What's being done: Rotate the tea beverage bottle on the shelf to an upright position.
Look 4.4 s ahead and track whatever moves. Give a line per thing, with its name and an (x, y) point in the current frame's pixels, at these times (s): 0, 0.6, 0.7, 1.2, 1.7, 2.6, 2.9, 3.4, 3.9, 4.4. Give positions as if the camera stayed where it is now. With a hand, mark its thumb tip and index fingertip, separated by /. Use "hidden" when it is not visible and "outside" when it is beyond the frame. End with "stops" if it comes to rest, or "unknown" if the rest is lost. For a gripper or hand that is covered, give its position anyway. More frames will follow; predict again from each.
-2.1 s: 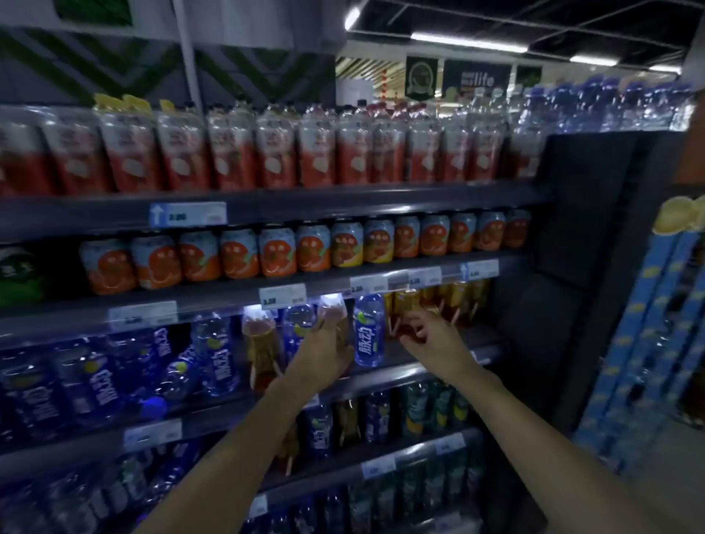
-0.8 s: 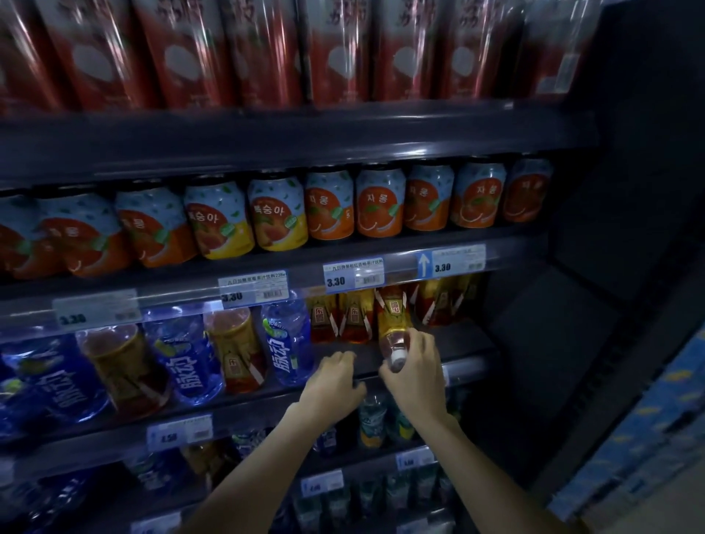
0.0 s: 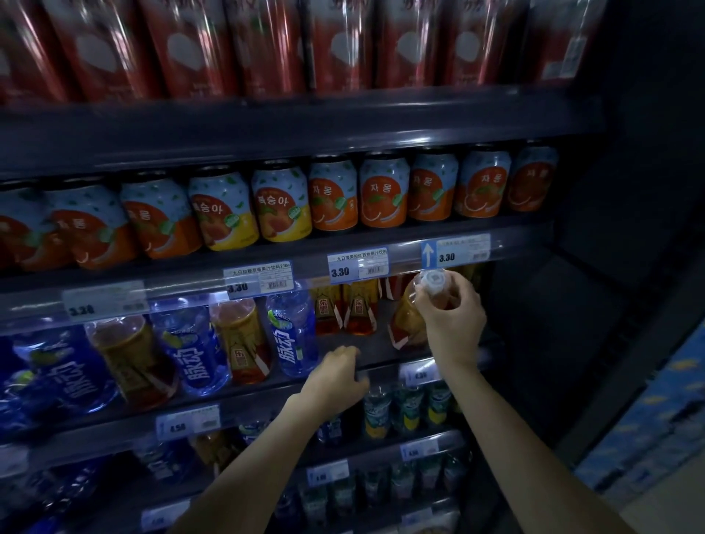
amber tea bottle with white cap: (415, 312) (412, 308) (413, 306) (408, 303) (402, 296) (401, 294) stops
left hand: (366, 372)/(359, 351) (366, 374)/(359, 355) (367, 373)/(359, 355) (369, 377)/(359, 354) (371, 374)/(359, 351) (382, 387)/(367, 356) (383, 387)/(367, 356) (365, 390)/(350, 354) (190, 431)/(182, 397) (96, 417)/(76, 386)
right hand: (418, 289)/(436, 274) (401, 280)/(421, 272) (401, 290)/(430, 270) (396, 324)/(425, 309) (391, 310)/(417, 297) (394, 302)/(416, 291) (394, 304)/(417, 293) (372, 336)/(386, 318) (242, 387)/(269, 361) (195, 372)/(235, 346)

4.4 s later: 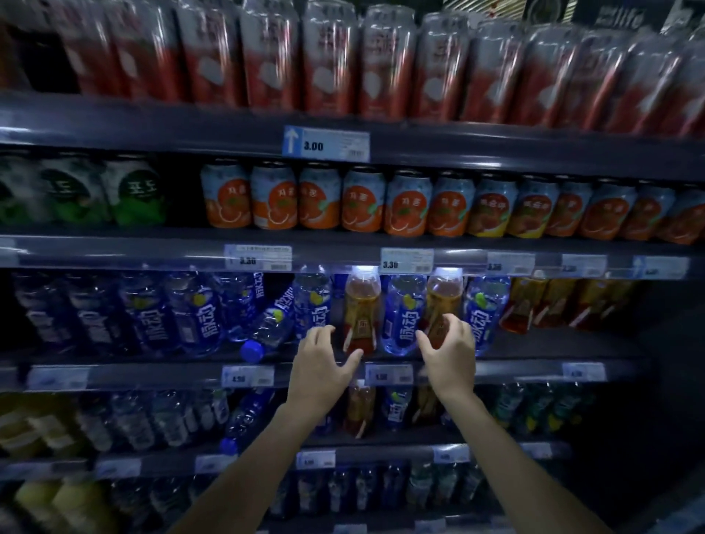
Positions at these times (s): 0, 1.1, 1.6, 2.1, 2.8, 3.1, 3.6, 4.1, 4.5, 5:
amber tea bottle with white cap: (361, 312) (360, 311) (360, 311) (378, 323) (491, 342) (556, 336) (573, 317) (581, 311) (578, 313) (586, 312)
amber tea bottle with white cap: (442, 304) (441, 309) (440, 310) (453, 320) (574, 348) (625, 343) (636, 322) (630, 310) stops
left hand: (359, 349)/(332, 325) (379, 322)/(340, 308) (378, 325)/(349, 314) (394, 343)/(366, 318) (508, 369)/(477, 339) (575, 362)/(543, 334) (587, 339)/(564, 317) (600, 323)/(564, 305) (597, 328)/(553, 307) (601, 336)/(569, 320)
right hand: (418, 331)/(445, 317) (421, 320)/(457, 309) (420, 323)/(454, 311) (429, 334)/(461, 317) (545, 362)/(581, 344) (597, 359)/(629, 340) (613, 336)/(640, 322) (612, 325)/(629, 313) (613, 333)/(643, 324) (612, 336)/(631, 329)

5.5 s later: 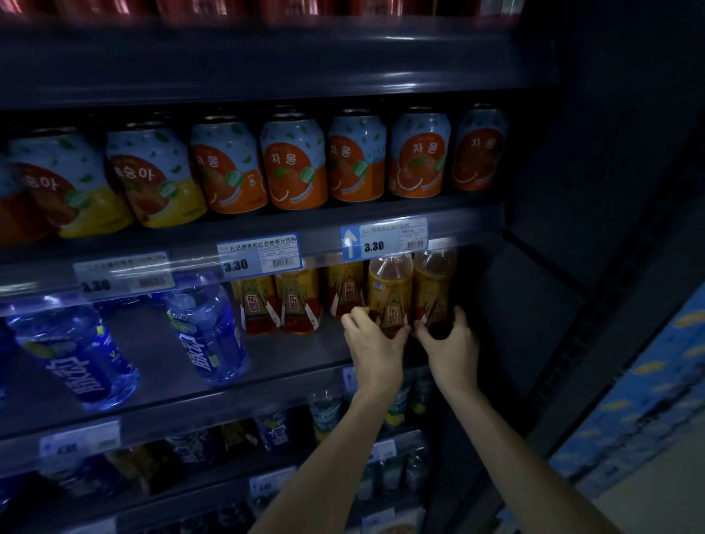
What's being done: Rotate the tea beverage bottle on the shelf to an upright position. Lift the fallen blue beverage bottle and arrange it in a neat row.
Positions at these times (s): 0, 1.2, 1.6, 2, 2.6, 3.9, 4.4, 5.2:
left hand: (408, 325)/(375, 314) (333, 344)/(300, 321) (177, 415)/(155, 387) outside outside outside outside outside
right hand: (416, 318)/(442, 309) (364, 348)/(401, 331) (219, 398)/(262, 374) outside/(10, 426) outside outside stops

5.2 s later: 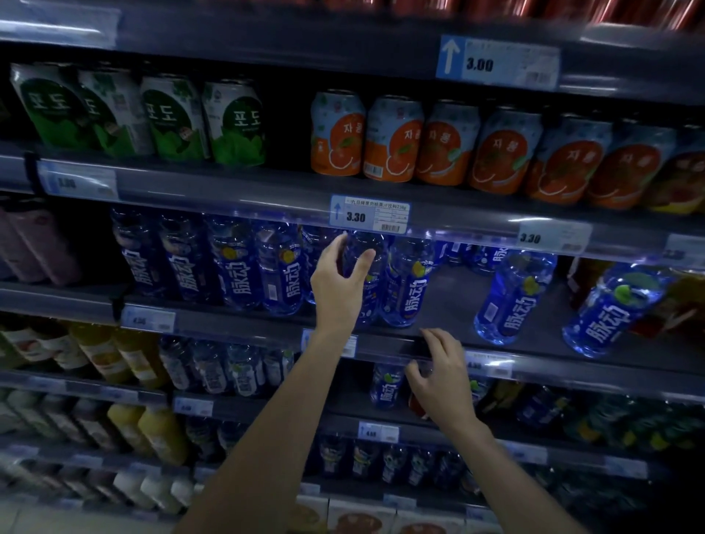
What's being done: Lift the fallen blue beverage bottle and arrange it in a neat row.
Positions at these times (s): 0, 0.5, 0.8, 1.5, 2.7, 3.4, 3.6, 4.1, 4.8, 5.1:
small blue Mizone drink bottle: (316, 380) (316, 380) (316, 380) (316, 380) (316, 380) (315, 376) (319, 378) (313, 389) (324, 373) (328, 364)
left hand: (373, 251)/(345, 236) (370, 295)/(341, 278) (373, 303)/(338, 277) (374, 308)/(339, 280) (301, 415)/(279, 392) (309, 407)/(294, 396) (314, 408)/(298, 396) (319, 393)/(304, 381) (337, 365)/(321, 355) (341, 363)/(324, 348)
right hand: (412, 360)/(422, 332) (413, 362)/(422, 332) (413, 363)/(422, 332) (410, 364)/(421, 331) (345, 425)/(364, 386) (345, 432)/(367, 406) stops

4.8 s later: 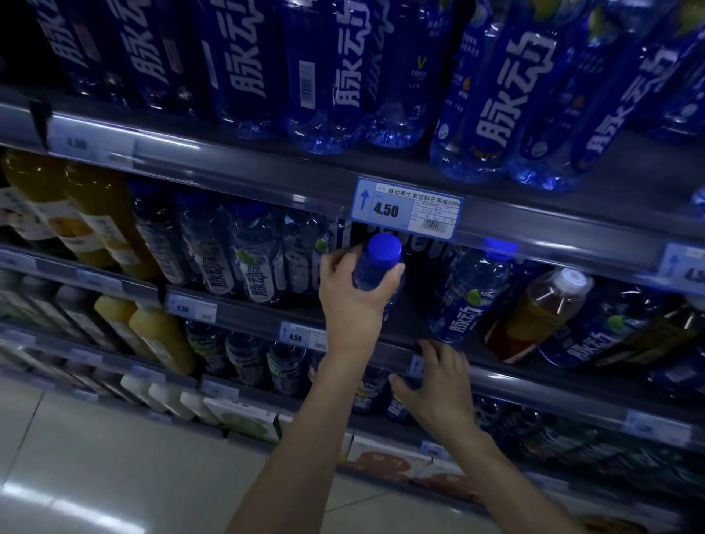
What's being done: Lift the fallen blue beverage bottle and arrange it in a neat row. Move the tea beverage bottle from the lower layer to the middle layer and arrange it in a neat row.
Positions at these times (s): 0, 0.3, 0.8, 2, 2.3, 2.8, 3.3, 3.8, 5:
small blue Mizone drink bottle: (377, 275) (382, 264) (386, 261) (396, 277) (410, 280) (419, 293) stops
amber tea bottle with white cap: (652, 337) (652, 337) (652, 337) (652, 337) (652, 337) (652, 337) (652, 337) (652, 337) (666, 352)
left hand: (400, 264)/(374, 249) (406, 263)/(377, 240) (416, 269)/(367, 230) (398, 314)/(376, 282) (410, 315)/(390, 281) (409, 326)/(377, 292) (521, 368)/(491, 331) (546, 338)/(493, 305) (555, 339)/(518, 322)
right hand: (393, 371)/(422, 337) (393, 371)/(421, 338) (393, 370)/(421, 336) (400, 374)/(420, 335) (401, 376)/(423, 335) (435, 376)/(464, 339) (585, 380)/(622, 358) (623, 353)/(674, 342) (621, 361)/(664, 364)

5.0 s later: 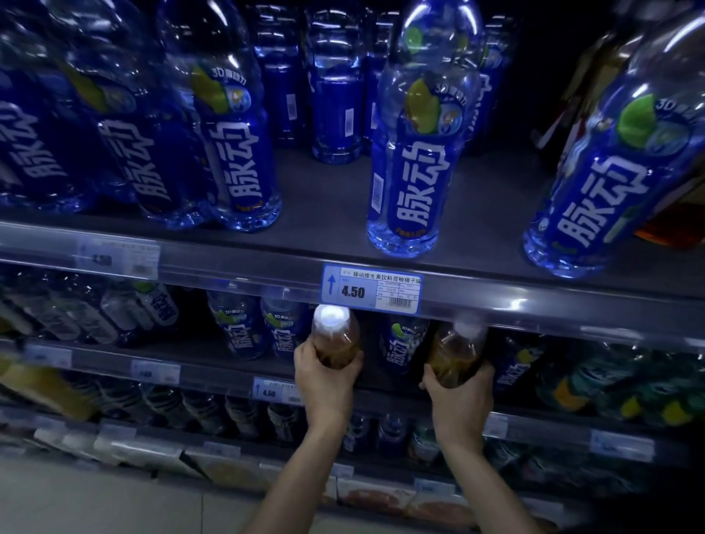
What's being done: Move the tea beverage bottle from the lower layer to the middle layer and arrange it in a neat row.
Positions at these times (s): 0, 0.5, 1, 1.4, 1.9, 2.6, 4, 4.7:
amber tea bottle with white cap: (335, 341) (338, 389) (377, 363) outside outside outside outside outside
amber tea bottle with white cap: (456, 352) (481, 403) (654, 394) outside outside outside outside outside
left hand: (362, 351)/(332, 338) (368, 418)/(328, 380) (433, 423)/(368, 360) outside/(627, 308) outside outside/(681, 174) outside/(701, 196) (505, 285)/(446, 251)
right hand: (425, 364)/(461, 363) (430, 416)/(495, 391) (520, 431)/(643, 365) outside outside outside outside (590, 291)/(620, 250)

